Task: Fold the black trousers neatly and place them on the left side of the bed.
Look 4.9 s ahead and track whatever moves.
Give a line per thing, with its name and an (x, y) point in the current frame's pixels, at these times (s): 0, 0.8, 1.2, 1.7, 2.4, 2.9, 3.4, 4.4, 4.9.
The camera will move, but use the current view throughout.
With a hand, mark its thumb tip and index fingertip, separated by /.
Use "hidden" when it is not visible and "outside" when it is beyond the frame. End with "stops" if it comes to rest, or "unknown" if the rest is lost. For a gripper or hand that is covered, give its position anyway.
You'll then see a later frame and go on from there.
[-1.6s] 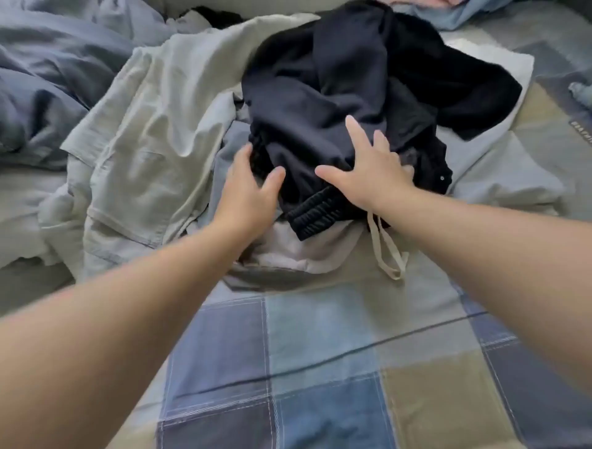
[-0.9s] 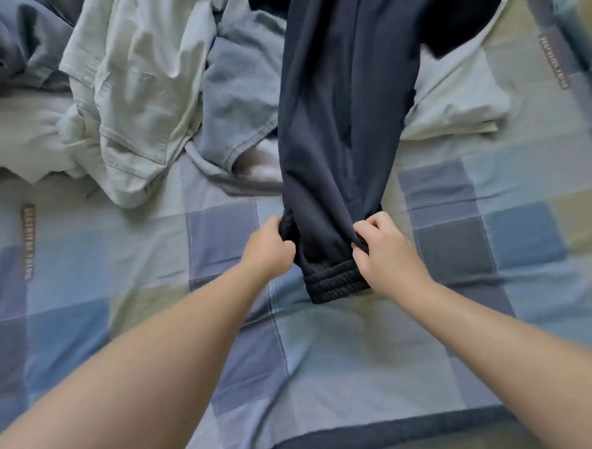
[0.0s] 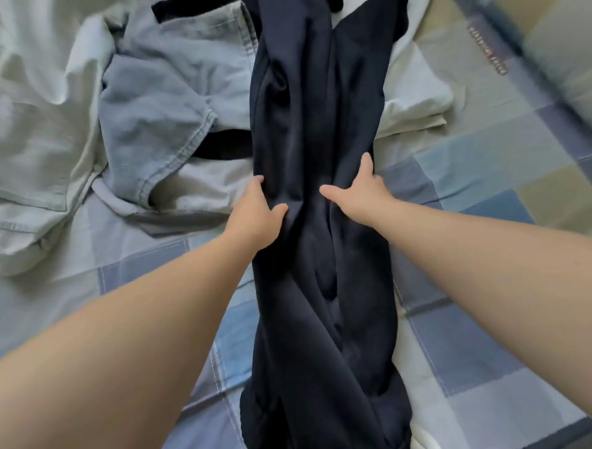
black drawstring trousers: (319, 222) (529, 344) hidden hidden hidden hidden hidden hidden hidden
left hand: (282, 201)/(260, 175) outside/(354, 364) unknown
right hand: (324, 186)/(368, 152) outside unknown

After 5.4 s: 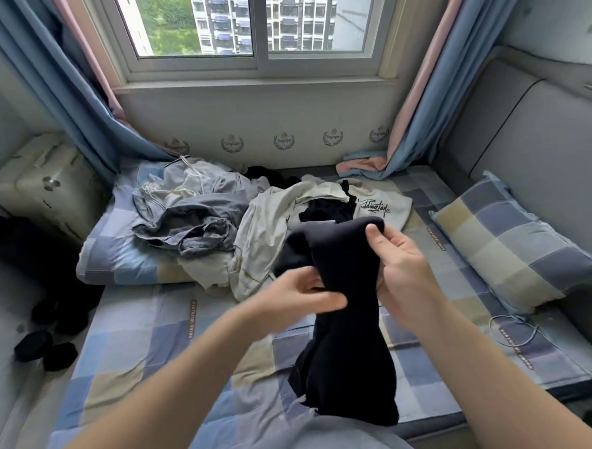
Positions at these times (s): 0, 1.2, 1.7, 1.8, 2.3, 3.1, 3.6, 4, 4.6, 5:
black drawstring trousers: (350, 319) (311, 322) (320, 309) (318, 309) (312, 306) (275, 319) (322, 306) (336, 320) (308, 315) (267, 329)
left hand: (342, 296)/(344, 281) (297, 258)/(296, 256) (296, 250)/(308, 262) (296, 237)/(303, 251) (287, 304)/(294, 292) (286, 227)/(277, 217) (292, 254)/(286, 254) (315, 317)/(317, 295) (265, 245)/(238, 254) (277, 234)/(267, 249)
right hand: (367, 225)/(345, 223) (338, 245)/(325, 244) (374, 224)/(360, 236) (373, 225)/(362, 236) (376, 207)/(370, 215) (277, 288)/(283, 273) (329, 234)/(315, 238) (347, 237)/(334, 239) (363, 243)/(356, 242) (280, 299)/(288, 255)

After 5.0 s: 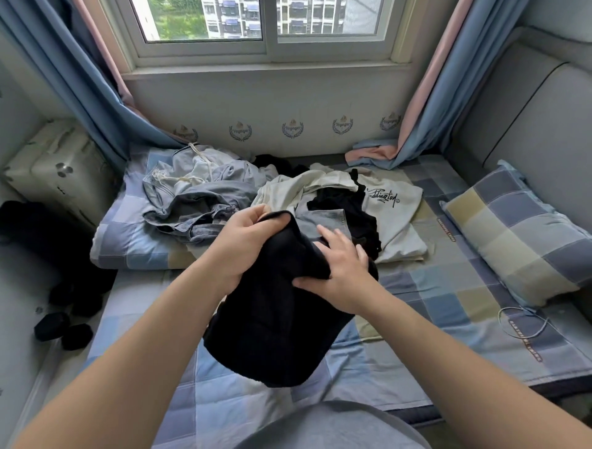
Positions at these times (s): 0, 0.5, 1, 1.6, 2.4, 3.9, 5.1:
black drawstring trousers: (278, 310) (336, 296) (297, 314) (312, 283) (312, 280) outside (333, 18)
left hand: (288, 216)/(279, 231) (287, 272)/(286, 254) (293, 224)/(292, 236) (228, 265)/(246, 260) (227, 224)/(225, 217) outside outside
right hand: (290, 282)/(298, 239) (347, 231)/(340, 234) (302, 275)/(305, 226) (361, 200)/(353, 206) (398, 231)/(390, 214) outside outside

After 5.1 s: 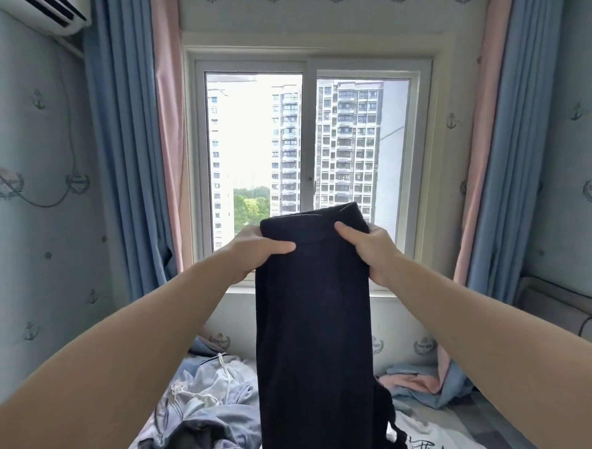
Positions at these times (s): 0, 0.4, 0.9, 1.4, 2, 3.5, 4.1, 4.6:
black drawstring trousers: (316, 343) (301, 280) (253, 413) outside outside hidden outside outside
left hand: (294, 248)/(295, 238) (274, 165)/(265, 150) (234, 294)/(230, 269) outside/(212, 436) (274, 308)/(258, 271) unknown
right hand: (334, 226)/(336, 229) (321, 141)/(326, 138) (291, 268)/(294, 264) outside (363, 279)/(365, 268) unknown

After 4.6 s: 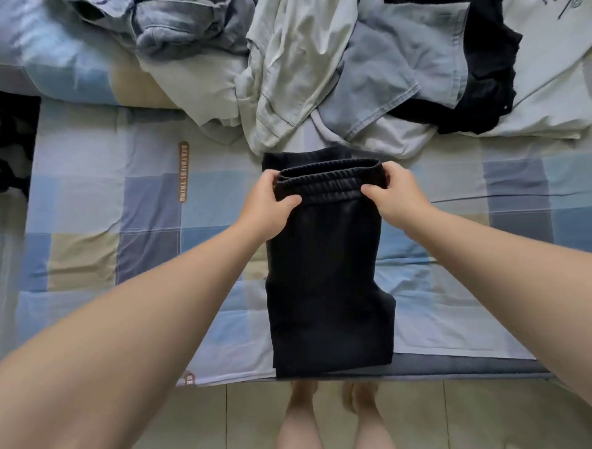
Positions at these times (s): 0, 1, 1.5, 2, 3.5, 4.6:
black drawstring trousers: (327, 273) (321, 254) (327, 274) (330, 283) (316, 246) (225, 324)
left hand: (298, 193)/(290, 181) (301, 324)/(281, 317) (297, 353)/(294, 350) (298, 382)/(297, 382) (312, 239)/(302, 211) (173, 310)/(172, 309)
right hand: (362, 183)/(365, 176) (358, 315)/(367, 302) (364, 345)/(377, 330) (382, 364)/(383, 359) (319, 234)/(323, 206) (252, 292)/(255, 285)

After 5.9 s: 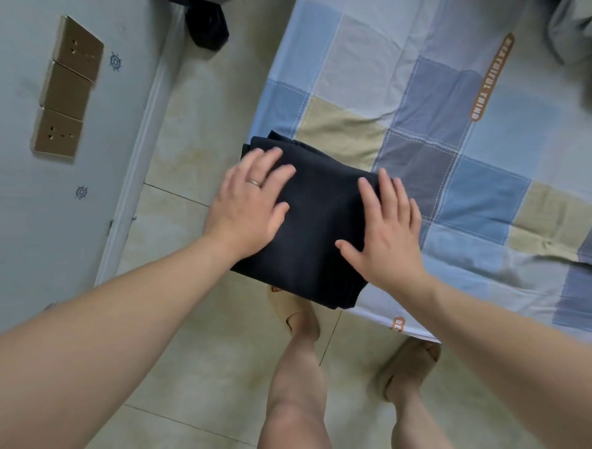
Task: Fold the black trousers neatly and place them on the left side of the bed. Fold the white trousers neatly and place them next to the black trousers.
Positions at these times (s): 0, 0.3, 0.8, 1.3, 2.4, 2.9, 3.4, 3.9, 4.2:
white trousers: (574, 32) (574, 32) (574, 32) (574, 32) (574, 32) outside outside outside outside
left hand: (286, 203)/(286, 163) (294, 231)/(295, 186) (311, 223)/(297, 174) unknown
right hand: (339, 242)/(367, 179) (300, 266)/(329, 199) (351, 251)/(359, 213) unknown

